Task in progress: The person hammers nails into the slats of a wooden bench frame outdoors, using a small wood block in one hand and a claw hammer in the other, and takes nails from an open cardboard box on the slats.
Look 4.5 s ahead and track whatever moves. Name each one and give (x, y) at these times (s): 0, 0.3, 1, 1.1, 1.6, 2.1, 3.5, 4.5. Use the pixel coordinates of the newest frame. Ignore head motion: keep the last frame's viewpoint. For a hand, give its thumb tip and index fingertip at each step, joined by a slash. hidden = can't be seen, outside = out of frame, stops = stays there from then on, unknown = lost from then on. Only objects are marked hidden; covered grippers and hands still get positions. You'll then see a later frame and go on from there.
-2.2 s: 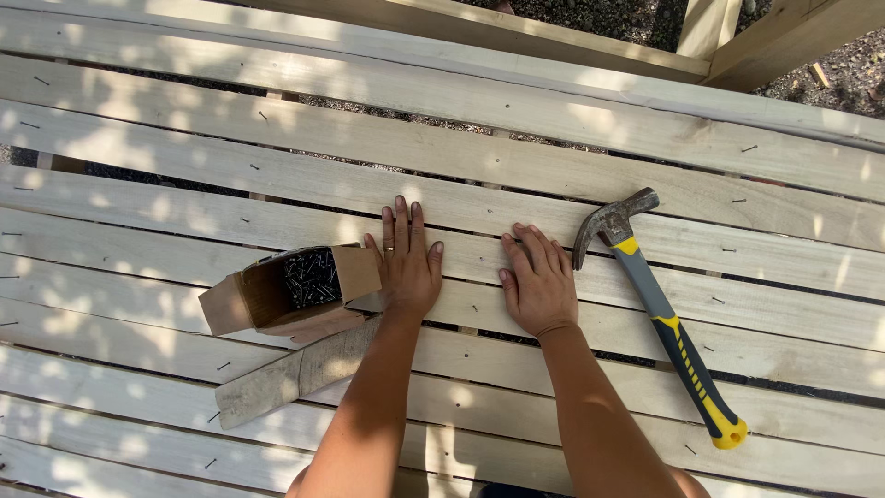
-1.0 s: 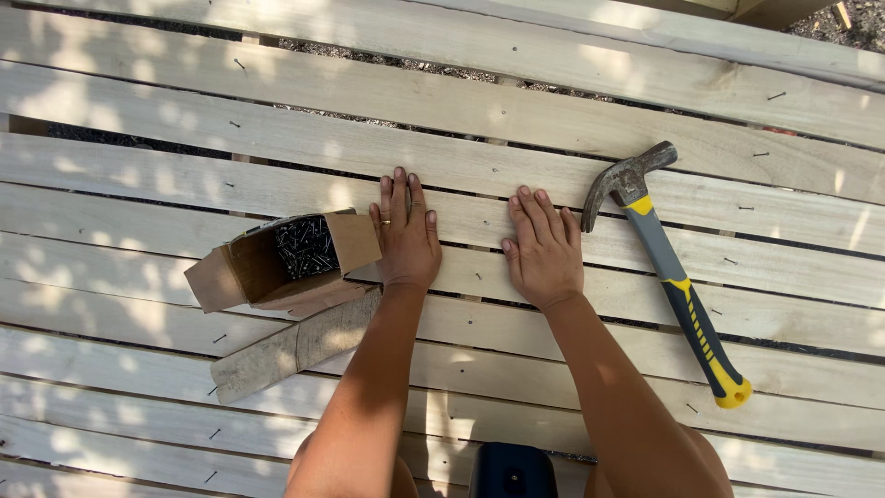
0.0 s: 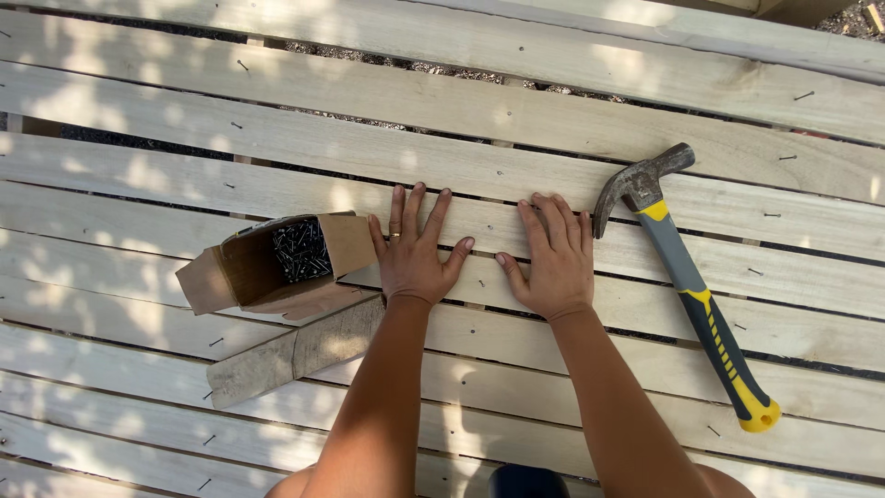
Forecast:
left hand: (472, 239)/(447, 191) (470, 241)/(445, 195) (464, 236)/(444, 198) (463, 234)/(445, 197) (464, 235)/(446, 196) (462, 236)/(445, 198) (463, 233)/(445, 197) (458, 221)/(453, 204)
right hand: (500, 254)/(524, 204) (500, 255)/(525, 209) (500, 255)/(528, 211) (502, 251)/(527, 208) (507, 246)/(528, 210) (551, 245)/(564, 209) (499, 241)/(524, 213) (600, 181)/(633, 141)

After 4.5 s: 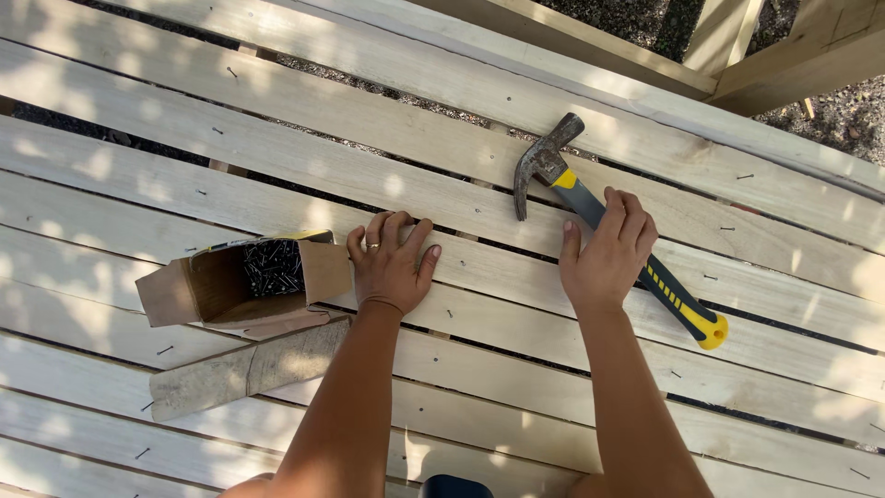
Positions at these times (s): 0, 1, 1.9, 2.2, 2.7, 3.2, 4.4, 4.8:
claw hammer with yellow and grey handle: (617, 232) (582, 328) (531, 301) (523, 307) (599, 253) (606, 217) stops
left hand: (432, 249)/(429, 231) (437, 246)/(434, 226) (427, 245)/(433, 224) (426, 245)/(432, 224) (425, 249)/(432, 226) (424, 244)/(423, 217) (427, 261)/(399, 217) (427, 260)/(398, 216)
right hand: (568, 228)/(600, 197) (550, 333)/(550, 306) (523, 314)/(544, 319) (516, 315)/(530, 308) (557, 231)/(583, 220) (505, 280)/(536, 251) (495, 287)/(524, 254) (493, 285)/(524, 254)

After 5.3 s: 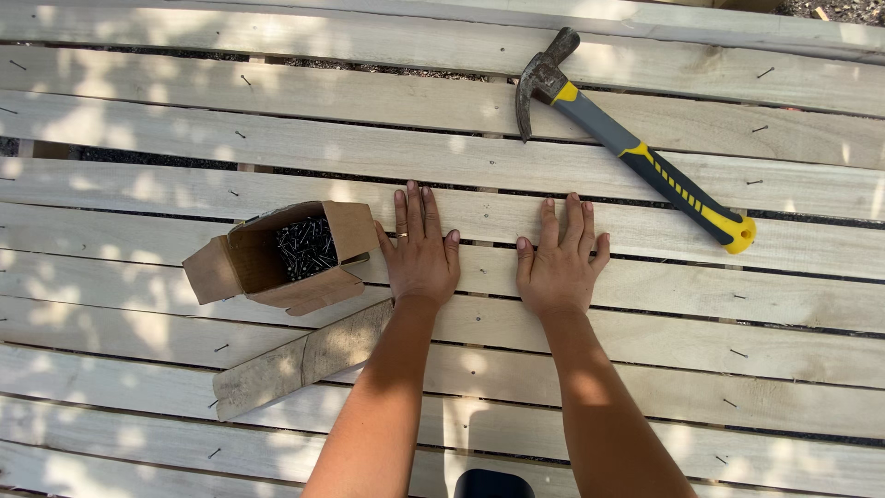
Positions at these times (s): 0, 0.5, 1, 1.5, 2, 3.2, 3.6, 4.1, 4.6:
left hand: (454, 231)/(425, 191) (449, 238)/(403, 208) (449, 241)/(419, 201) (455, 253)/(425, 214) (453, 250)/(425, 209) (456, 247)/(431, 209) (457, 247)/(433, 208) unknown
right hand: (525, 239)/(549, 203) (508, 249)/(552, 203) (505, 251)/(551, 206) (506, 247)/(550, 206) (505, 245)/(549, 206) (536, 275)/(554, 253) (538, 275)/(554, 252) (519, 288)/(548, 248) (517, 285)/(537, 251)

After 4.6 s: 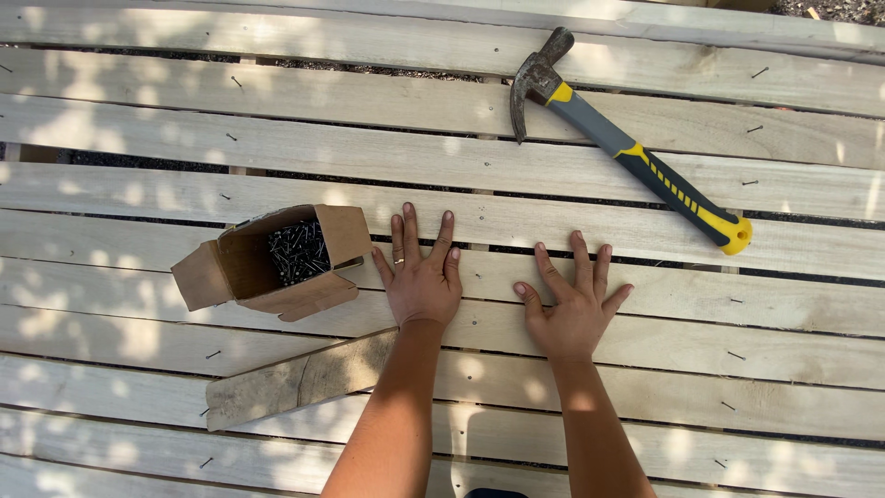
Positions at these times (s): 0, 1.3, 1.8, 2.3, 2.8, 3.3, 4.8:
claw hammer with yellow and grey handle: (622, 144) (622, 144) (622, 144) (622, 144) (622, 144) (625, 148) (555, 328)
left hand: (455, 248)/(451, 213) (460, 249)/(444, 212) (457, 251)/(449, 245) (457, 251)/(451, 245) (457, 250)/(454, 245) (458, 245)/(448, 204) (457, 246)/(446, 203)
right hand: (513, 287)/(533, 253) (526, 247)/(544, 207) (527, 277)/(548, 252) (529, 275)/(550, 252) (528, 275)/(550, 252) (564, 161)/(605, 115) (536, 332)/(535, 351)

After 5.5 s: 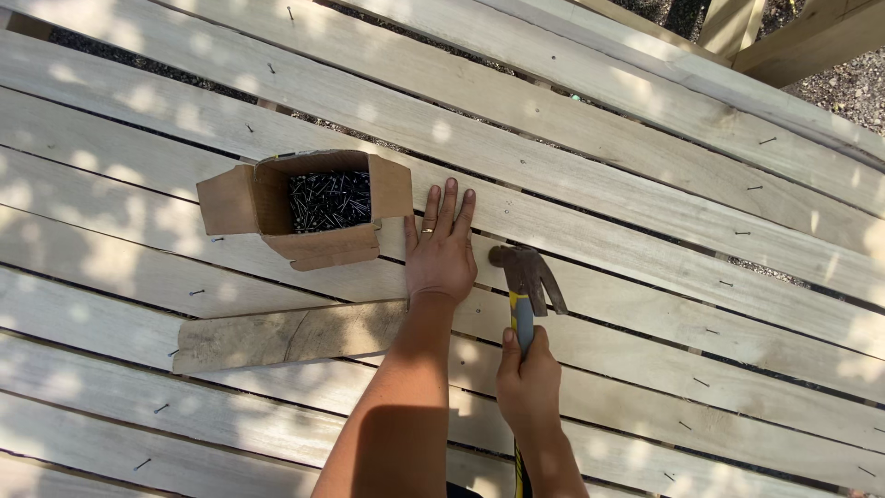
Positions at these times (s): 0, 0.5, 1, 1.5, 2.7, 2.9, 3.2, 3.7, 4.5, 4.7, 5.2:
claw hammer with yellow and grey handle: (524, 339) (543, 337) (558, 346) (525, 342) (567, 199) (590, 175) (574, 141) (582, 195) (547, 290) (574, 292) (569, 285)
right hand: (511, 332)/(516, 353) (527, 336)/(529, 353) (533, 335)/(534, 354) (511, 339)/(518, 360) (553, 146)/(555, 175) (575, 127)/(574, 162) (567, 82)/(570, 112) (567, 153)/(567, 182) (525, 272)/(534, 296) (557, 275)/(570, 286) (553, 275)/(568, 259)

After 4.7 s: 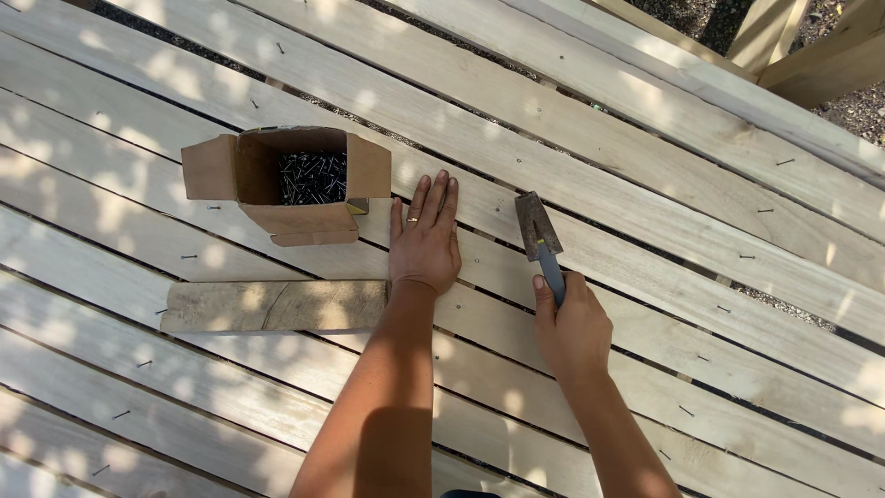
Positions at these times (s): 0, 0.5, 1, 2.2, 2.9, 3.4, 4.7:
claw hammer with yellow and grey handle: (559, 297) (553, 289) (538, 309) (526, 315) (526, 315) (526, 315) (506, 422)
left hand: (449, 229)/(453, 181) (448, 225)/(451, 180) (463, 218)/(461, 169) outside/(340, 410) outside/(300, 441) outside/(308, 443) (334, 367)/(351, 327)
right hand: (542, 277)/(556, 291) (538, 277)/(555, 262) (505, 286)/(536, 267) outside/(444, 495) outside outside (497, 466)/(500, 459)

